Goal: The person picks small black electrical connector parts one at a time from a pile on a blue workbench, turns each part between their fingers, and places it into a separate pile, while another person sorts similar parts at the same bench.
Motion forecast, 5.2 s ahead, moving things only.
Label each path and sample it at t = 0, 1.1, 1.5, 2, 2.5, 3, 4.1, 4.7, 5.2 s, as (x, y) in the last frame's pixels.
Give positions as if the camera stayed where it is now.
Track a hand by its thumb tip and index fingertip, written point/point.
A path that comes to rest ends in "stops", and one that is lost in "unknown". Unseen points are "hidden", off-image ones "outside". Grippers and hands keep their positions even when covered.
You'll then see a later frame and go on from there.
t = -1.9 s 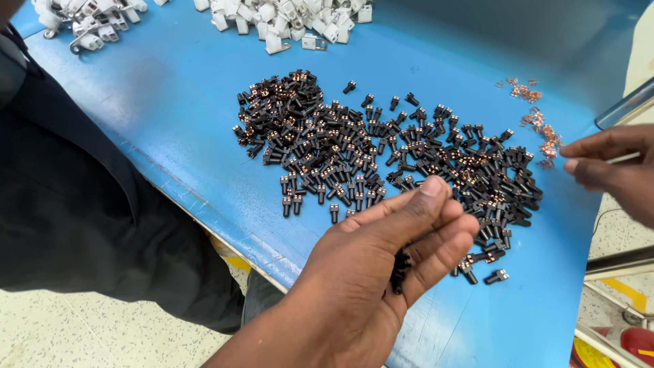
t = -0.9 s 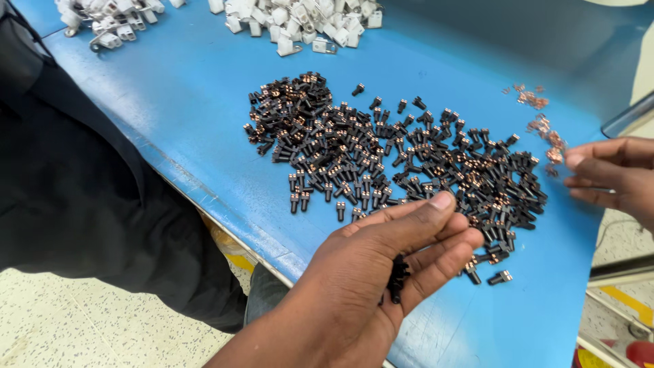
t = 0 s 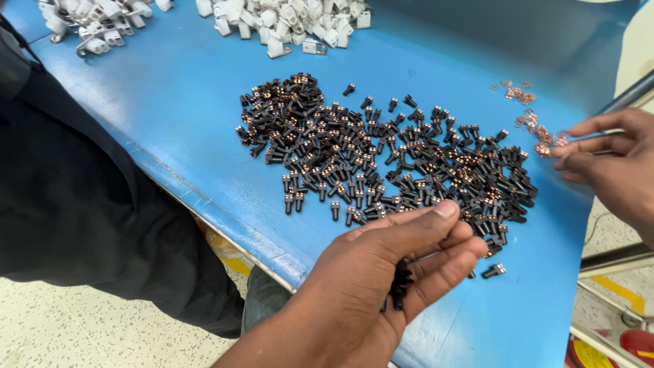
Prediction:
handful of black connectors: (400, 284) outside outside outside outside outside outside outside outside
small black connector: hidden hidden hidden hidden outside outside (511, 242) hidden hidden
tiny copper clip: hidden hidden hidden (612, 212) outside outside hidden hidden hidden
left hand: (443, 196)/(457, 214) outside (644, 268)/(640, 267) (580, 344)/(587, 336) outside outside (528, 340)/(541, 318) outside (642, 337)/(645, 327)
right hand: (565, 154)/(571, 134) outside (618, 175)/(624, 164) (610, 213)/(607, 208) outside outside (529, 239)/(523, 220) outside (653, 201)/outside

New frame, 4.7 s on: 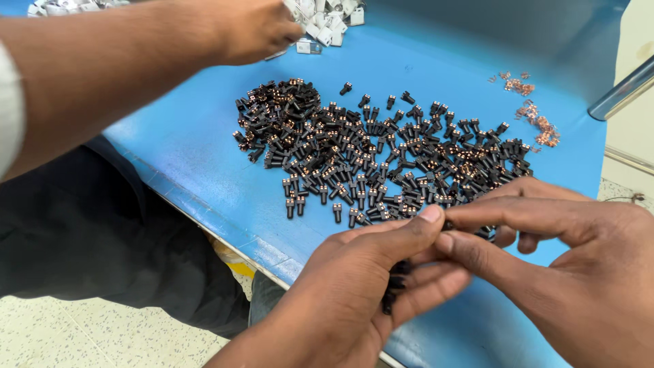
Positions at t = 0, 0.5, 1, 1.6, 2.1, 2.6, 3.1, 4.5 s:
handful of black connectors: (394, 286) (402, 260) (390, 263) (394, 292) (391, 294) (388, 263) (380, 253) (386, 251)
small black connector: (449, 224) (444, 193) (441, 204) (450, 213) (455, 219) (451, 156) hidden hidden
tiny copper clip: hidden hidden (536, 148) (491, 191) (457, 218) hidden hidden hidden
left hand: (423, 209)/(448, 240) (420, 198)/(439, 201) (419, 199)/(438, 204) (429, 210)/(454, 230) (426, 208)/(447, 234) (387, 205)/(416, 220) (380, 205)/(410, 198) (399, 183)/(410, 205)
right hand: (456, 246)/(451, 215) (543, 150)/(556, 153) (540, 156)/(543, 146) (525, 187)/(511, 181) (453, 194)/(431, 180) (460, 148)/(458, 144) (482, 102)/(478, 95) (554, 149)/(559, 146)

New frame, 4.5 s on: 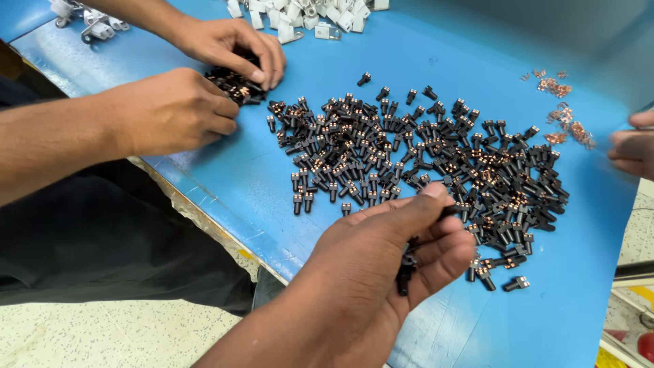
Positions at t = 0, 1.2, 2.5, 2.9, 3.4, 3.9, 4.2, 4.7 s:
handful of black connectors: (407, 268) (422, 295) (380, 307) (387, 260) (393, 269) (399, 278) (390, 297) (382, 323)
small black connector: (448, 211) (501, 209) (458, 254) (482, 96) hidden hidden hidden hidden
left hand: (428, 188)/(439, 215) (469, 222)/(487, 217) (438, 236)/(455, 257) (383, 208)/(412, 204) (402, 190)/(421, 225) (405, 222)/(446, 239) (424, 227)/(453, 248) (429, 252)/(447, 255)
right hand: (594, 150)/(599, 146) (602, 130)/(587, 143) (488, 241)/(481, 220) (508, 84)/(513, 81) (519, 72)/(536, 75) (555, 118)/(552, 128) (555, 242)/(538, 234) (561, 234)/(539, 222)

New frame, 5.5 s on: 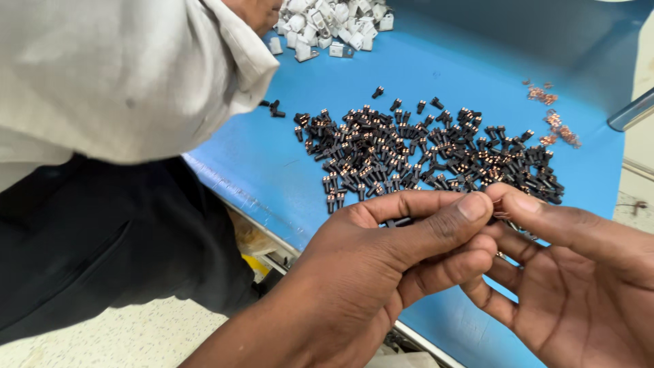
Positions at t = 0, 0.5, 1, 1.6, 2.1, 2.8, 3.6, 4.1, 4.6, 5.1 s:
handful of black connectors: hidden hidden (461, 260) outside outside (549, 223) (511, 224) (536, 214) hidden hidden
small black connector: (493, 213) (480, 245) (554, 247) hidden hidden hidden hidden hidden hidden hidden
small black connector: hidden hidden hidden outside (653, 358) hidden hidden (625, 163) (593, 173) (609, 180)
tiny copper clip: hidden hidden hidden hidden hidden hidden hidden (617, 168) (573, 177) (587, 174)
left hand: (470, 202)/(486, 213) (455, 219)/(452, 239) (468, 216)/(482, 229) outside (594, 298)/(605, 335) (589, 171)/(598, 186) (555, 168)/(560, 189) (587, 153)/(605, 177) (554, 162)/(571, 182) (568, 179)/(571, 191)
right hand: (525, 205)/(487, 203) (492, 254)/(486, 237) (577, 243)/(579, 241) outside (632, 137)/(647, 124) outside/(652, 104) (644, 157)/(605, 158) (624, 182)/(601, 151) (590, 184)/(573, 161) (610, 192)/(596, 155)

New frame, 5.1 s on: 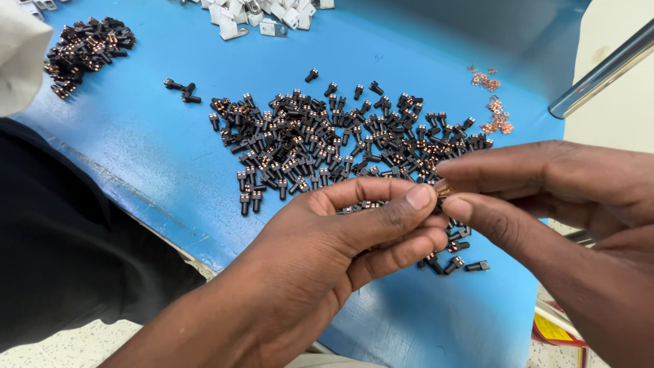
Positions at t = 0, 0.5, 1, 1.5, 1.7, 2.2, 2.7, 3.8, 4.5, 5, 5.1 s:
handful of black connectors: hidden hidden (298, 237) (316, 224) (321, 228) (337, 226) hidden hidden hidden hidden hidden
small black connector: (438, 198) (466, 220) (479, 231) stops
small black connector: hidden hidden hidden (324, 195) (337, 197) (376, 180) hidden (425, 177) (431, 177) hidden hidden
left hand: (415, 194)/(430, 205) (410, 221)/(406, 238) (302, 192)/(316, 200) (318, 175)/(342, 192) (322, 180)/(346, 199) (357, 185)/(367, 187) (362, 177)/(371, 181) (392, 181)/(414, 180) (409, 182)/(431, 173) (405, 199)/(415, 212) (422, 222)/(418, 248)
right hand: (463, 207)/(454, 168) (447, 241)/(435, 199) (502, 247)/(508, 225) (495, 130)/(499, 115) (493, 109)/(494, 105) (495, 80)/(506, 70) (490, 92)/(499, 88) (466, 163)/(454, 140) (464, 189)/(463, 155) (440, 218)/(429, 192) (471, 236)/(460, 220)

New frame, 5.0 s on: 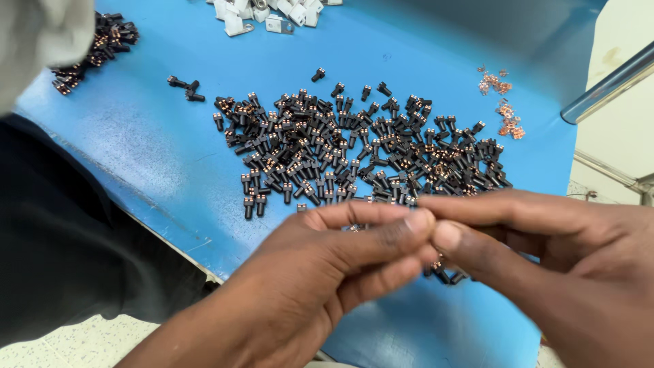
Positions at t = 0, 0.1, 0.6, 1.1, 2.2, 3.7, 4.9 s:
handful of black connectors: hidden hidden (323, 253) (362, 250) (357, 259) (359, 236) (340, 232)
small black connector: hidden hidden hidden hidden (435, 189) (422, 84) hidden
left hand: (415, 213)/(425, 226) (433, 237)/(427, 264) (320, 204)/(329, 208) (385, 178)/(407, 202) (406, 180)/(425, 200) (353, 204)/(370, 207) (365, 167)/(371, 197)
right hand: (451, 232)/(440, 204) (481, 250)/(470, 232) (536, 193)/(543, 197) (513, 103)/(525, 103) (466, 197)/(465, 171) (425, 75)/(431, 70) (482, 96)/(496, 92)

